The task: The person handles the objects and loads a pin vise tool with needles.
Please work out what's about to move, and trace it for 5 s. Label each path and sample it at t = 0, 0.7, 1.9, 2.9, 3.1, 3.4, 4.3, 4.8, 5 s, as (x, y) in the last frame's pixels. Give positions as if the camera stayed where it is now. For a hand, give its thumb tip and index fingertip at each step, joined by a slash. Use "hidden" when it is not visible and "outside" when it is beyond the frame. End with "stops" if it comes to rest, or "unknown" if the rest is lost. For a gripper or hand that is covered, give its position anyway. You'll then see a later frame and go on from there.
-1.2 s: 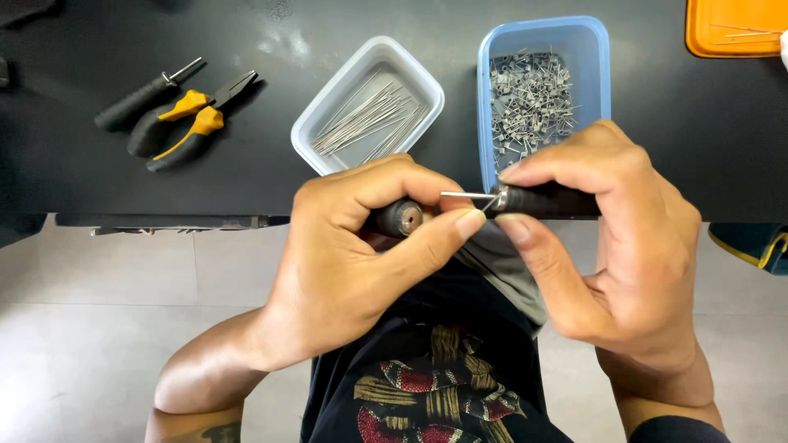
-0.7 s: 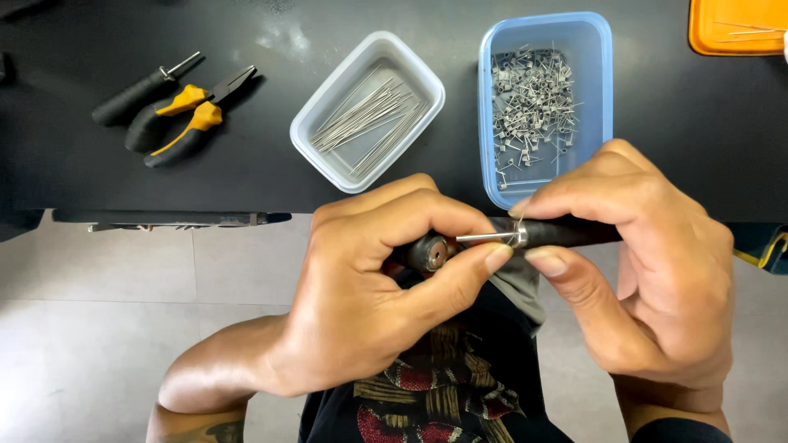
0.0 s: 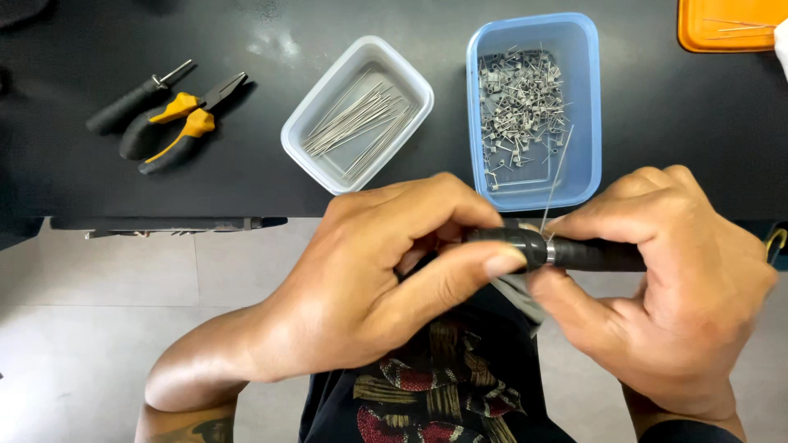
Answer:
black-handled tool with metal pin tip: (585, 255) (579, 254) (582, 291) (633, 176) (606, 184) (565, 171) (560, 252) (662, 173) (657, 167)
black cylindrical tool with hollow end: (505, 247) (498, 263) (510, 290) (389, 163) (378, 167) (360, 175) (425, 271) (404, 233) (420, 213)
thin metal needle: (557, 182) (548, 282) hidden hidden hidden hidden hidden hidden hidden
thin metal needle: hidden hidden hidden hidden hidden hidden (517, 256) (520, 169) (520, 169)
left hand: (496, 254)/(484, 256) (513, 285)/(515, 242) (510, 310)/(535, 238) (407, 180)/(421, 139) (363, 119)/(344, 115) (409, 133)/(402, 144) (496, 265)/(493, 257) (452, 208)/(461, 194) (452, 174)/(454, 176)
right hand: (537, 240)/(565, 222) (553, 272)/(544, 199) (579, 287)/(541, 259) (595, 180)/(610, 160) (577, 183)/(590, 165) (539, 174)/(546, 151) (517, 268)/(534, 225) (601, 173)/(651, 144) (592, 161)/(618, 143)

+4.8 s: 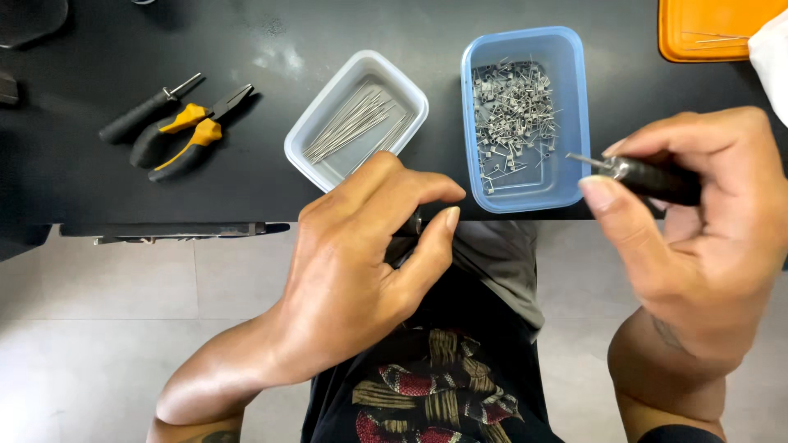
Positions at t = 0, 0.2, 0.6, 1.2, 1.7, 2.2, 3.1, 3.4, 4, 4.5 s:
black-handled tool with metal pin tip: (648, 177) (643, 172) (526, 174) (533, 174) (535, 169) (615, 155) (584, 268) (585, 289) (576, 294) (567, 301)
black cylindrical tool with hollow end: (404, 236) (419, 218) (415, 223) (403, 229) (404, 241) (400, 247) (419, 294) (422, 304) (484, 300) (487, 302)
thin metal needle: (507, 174) (507, 174) hidden hidden hidden hidden (527, 278) (522, 300) (530, 335) (537, 371)
left hand: (449, 212)/(458, 198) (449, 180)/(450, 182) (451, 187)/(450, 180) (444, 199)/(441, 190) (446, 213)/(442, 203) (455, 233)/(457, 205) (499, 292)/(488, 302) (500, 306)/(480, 312) (486, 316)/(512, 228) (464, 297)/(498, 327)
right hand: (591, 179)/(636, 151) (583, 168)/(606, 150) (529, 179)/(507, 182) (522, 237)/(514, 180) (516, 217)/(529, 178) (529, 187)/(551, 177) (557, 282)/(603, 244) (552, 310)/(583, 266) (507, 296)/(558, 282) (541, 319)/(508, 243)

